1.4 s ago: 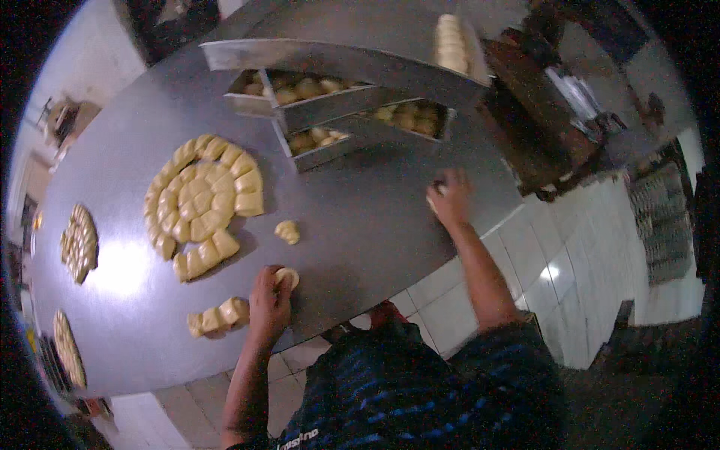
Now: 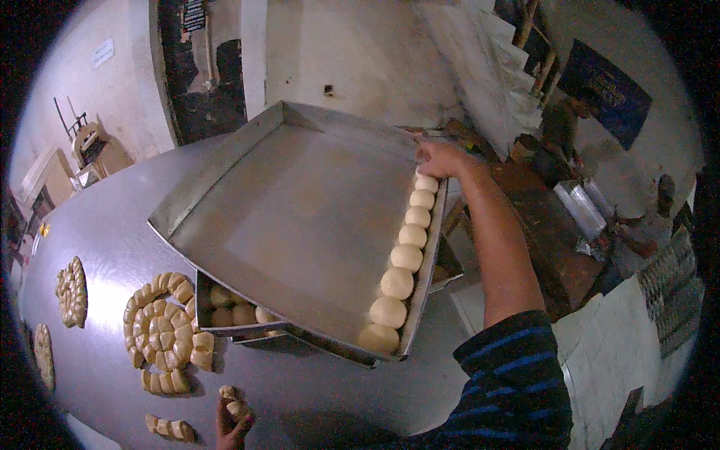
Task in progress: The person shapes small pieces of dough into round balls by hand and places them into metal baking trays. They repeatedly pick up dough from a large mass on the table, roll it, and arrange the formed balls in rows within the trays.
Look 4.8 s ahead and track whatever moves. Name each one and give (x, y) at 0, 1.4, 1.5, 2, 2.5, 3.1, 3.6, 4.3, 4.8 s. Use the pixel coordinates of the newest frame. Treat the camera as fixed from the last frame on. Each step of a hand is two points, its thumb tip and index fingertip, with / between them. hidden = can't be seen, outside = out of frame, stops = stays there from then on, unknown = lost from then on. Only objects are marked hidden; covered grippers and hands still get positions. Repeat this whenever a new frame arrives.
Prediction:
round dough ball: (236, 409) (361, 404) (413, 372) (420, 371) (530, 203) (421, 167) hidden hidden hidden
short dough strip, rounded into a ball: (171, 429) (171, 429) (171, 429) (171, 429) (171, 429) (171, 429) (169, 426) (166, 422) (125, 405)
left hand: (241, 411)/(240, 399) (161, 411)/(167, 401) (153, 378)/(162, 370) (387, 166)/(374, 165) (420, 163)/(411, 150) (419, 177)/(420, 153) (434, 155)/(436, 121) (160, 421)/(154, 403) (112, 401)/(114, 397)
right hand: (421, 165)/(417, 156) (354, 399)/(361, 393) (405, 367)/(412, 362) (416, 375)/(417, 363) (531, 216)/(531, 184) (549, 149)/(539, 140) (531, 283)/(521, 284) (192, 429)/(180, 414) (377, 359)/(397, 349)

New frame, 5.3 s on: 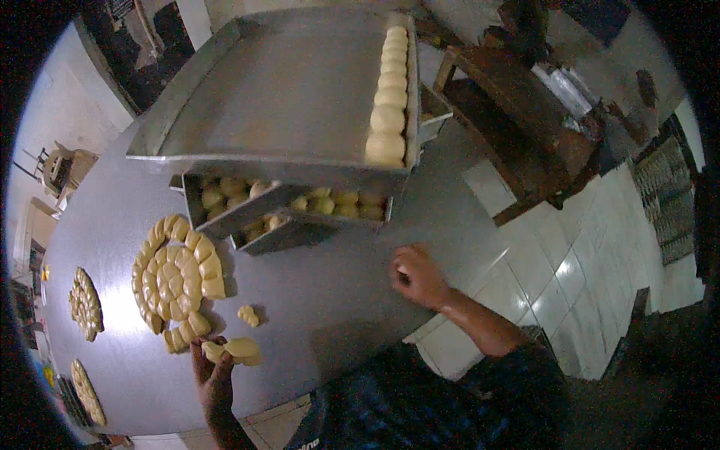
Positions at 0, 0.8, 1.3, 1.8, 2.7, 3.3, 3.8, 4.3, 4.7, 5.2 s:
short dough strip, rounded into a ball: (232, 351) (284, 315) (301, 325) (224, 371) (266, 328) (298, 329) (340, 304) (366, 266) (384, 275) (414, 211)
round dough ball: (403, 273) (465, 138) (355, 154) stops
round dough ball: hidden hidden hidden (393, 276) (396, 262) (455, 86) (357, 129) stops
left hand: (223, 351)/(201, 326) (295, 320)/(281, 307) (306, 340)/(289, 326) (217, 378)/(214, 365) (279, 338)/(266, 314) (313, 329)/(297, 322) (348, 340)/(337, 315) (267, 386)/(277, 371) (241, 381)/(246, 370) (237, 184)/(247, 170)
right hand: (408, 255)/(411, 244) (475, 135)/(463, 114) (378, 206)/(333, 172) (386, 278)/(384, 263) (393, 252)/(396, 243) (469, 80)/(458, 52) (343, 333)/(318, 308) (356, 270)/(360, 253) (370, 267)/(374, 256) (410, 218)/(414, 208)

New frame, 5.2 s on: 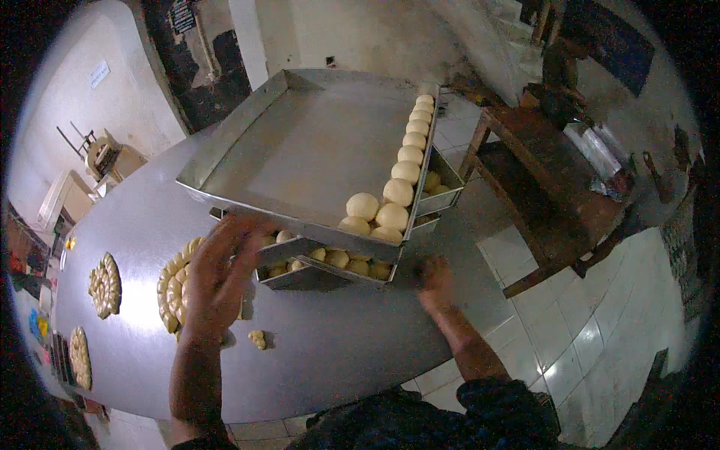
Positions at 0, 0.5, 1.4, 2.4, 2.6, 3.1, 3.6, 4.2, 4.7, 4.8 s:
short dough strip, rounded into a ball: (423, 273) (423, 93) hidden hidden hidden hidden (359, 184) stops
small dough scrap: (258, 339) (258, 339) (258, 339) (258, 339) (258, 339) (258, 339) (258, 339) (254, 339) (186, 375) (188, 372)
large scored dough slab: (105, 285) (105, 285) (105, 285) (104, 293) (95, 304) (180, 384) (323, 356) (305, 364) (312, 362) (312, 362)
round dough ball: hidden hidden hidden hidden hidden hidden hidden (405, 354) (458, 340) (485, 315)
left hand: (253, 241)/(263, 230) (353, 221)/(353, 208) (119, 348)/(112, 348) (91, 301)/(92, 284) (86, 314)/(80, 303) (157, 389)/(151, 370) (301, 381)/(293, 361) (249, 340)/(245, 324) (192, 364)/(184, 354) (234, 363)/(231, 352)
right hand: (416, 281)/(420, 271) (422, 107)/(413, 89) (196, 399)/(183, 378) (181, 395)/(170, 374) (170, 375)/(165, 354) (201, 386)/(206, 367) (383, 351)/(384, 315) (400, 367)/(402, 336) (462, 342)/(458, 330) (498, 315)/(494, 303)

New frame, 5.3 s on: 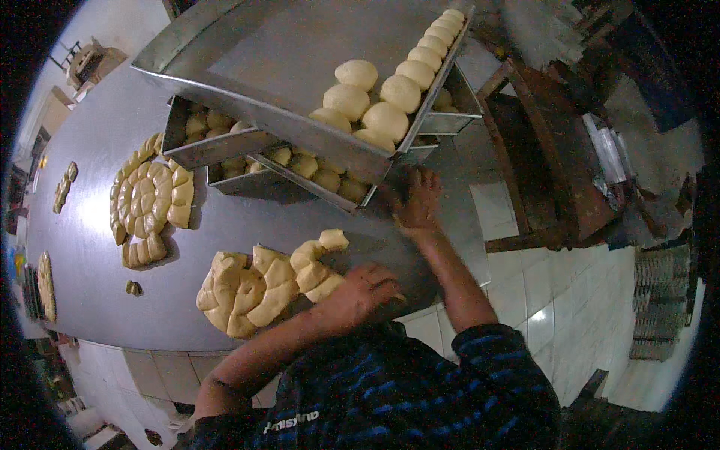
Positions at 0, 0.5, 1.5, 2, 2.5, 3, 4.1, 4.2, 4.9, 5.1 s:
round dough ball: (434, 255) (406, 239) (453, 222) (387, 50) (387, 50) (378, 55) stops
round dough ball: (394, 296) (219, 296) (247, 272) (224, 275) (416, 264) (422, 216) outside outside hidden hidden
round dough ball: hidden hidden hidden hidden hidden hidden hidden hidden (364, 219) (455, 234)
left hand: (384, 308)/(399, 292) (245, 293)/(236, 285) (267, 288)/(251, 266) (249, 274)/(245, 267) (241, 79)/(285, 105) (391, 24)/(359, 53) (158, 86)/(163, 79) (153, 119)/(156, 111) (277, 277)/(280, 261) (308, 268)/(311, 240)
right hand: (390, 216)/(396, 195) (394, 226)/(402, 215) (441, 217)/(445, 199) outside (417, 258)/(421, 239) (406, 220)/(416, 209) outside (455, 4)/outside (358, 228)/(365, 217) (466, 235)/(469, 218)

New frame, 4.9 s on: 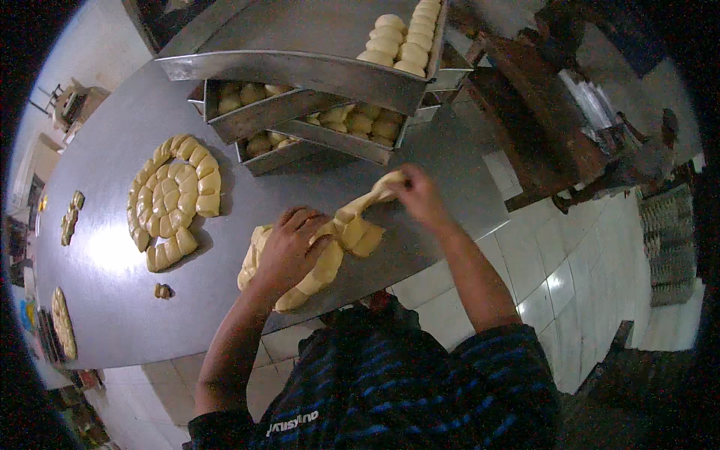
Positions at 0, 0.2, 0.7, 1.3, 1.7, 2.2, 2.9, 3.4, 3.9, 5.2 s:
large scored dough slab: (309, 261) (300, 265) (287, 261) (296, 263) stops
round dough ball: (389, 184) (473, 184) (405, 228) (431, 191) outside hidden hidden (412, 11) stops
round dough ball: hidden hidden hidden hidden hidden (359, 251) (428, 208) (419, 197) outside hidden
torn dough chunk: hidden hidden (367, 251) (365, 211) (310, 222) (321, 258) (209, 288) (259, 246) (287, 239) (253, 260)
left hand: (324, 239)/(324, 223) (349, 231)/(348, 204) (363, 265)/(373, 226) (366, 233)/(330, 170) (330, 252)/(274, 209) (338, 274)/(309, 243) (218, 296)/(195, 265) (265, 255)/(245, 242) (295, 254)/(272, 232) (256, 278)/(240, 256)
right hand: (391, 186)/(393, 178) (485, 177)/(484, 165) (406, 210)/(414, 196) (436, 201)/(440, 180) outside (366, 246)/(349, 203) (409, 205)/(419, 190) (430, 186)/(435, 173) outside (410, 184)/(417, 174)

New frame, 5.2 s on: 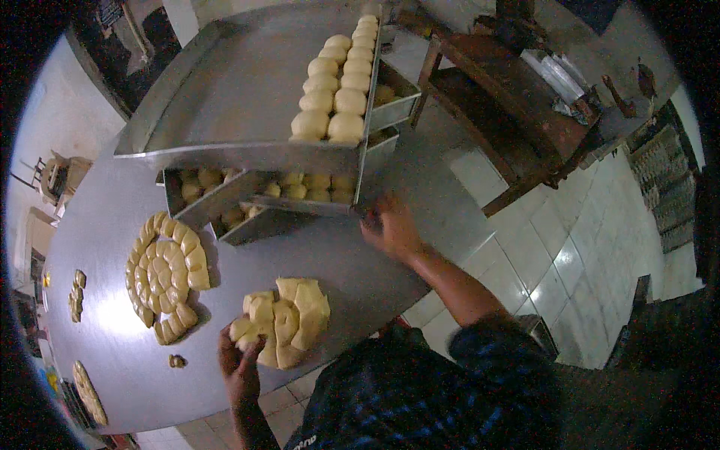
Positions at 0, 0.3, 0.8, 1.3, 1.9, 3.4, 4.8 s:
round dough ball: (372, 223) (382, 210) (434, 148) (331, 32) (331, 32) (331, 32) hidden
torn dough chunk: (244, 332) (241, 326) (231, 343) (264, 328) (386, 235) (420, 211) hidden
small dough piece: hidden hidden hidden hidden hidden (169, 345) (367, 230)
left hand: (250, 348)/(231, 330) (250, 318)/(235, 320) (245, 333)/(227, 325) (266, 328)/(257, 316) (231, 336)/(218, 324) (171, 354)/(163, 340) (263, 368)/(241, 347)
right hand: (380, 218)/(384, 208) (389, 207)/(391, 193) (431, 140)/(425, 130) outside (377, 220)/(379, 206) (418, 214)/(412, 200) (356, 234)/(358, 213)

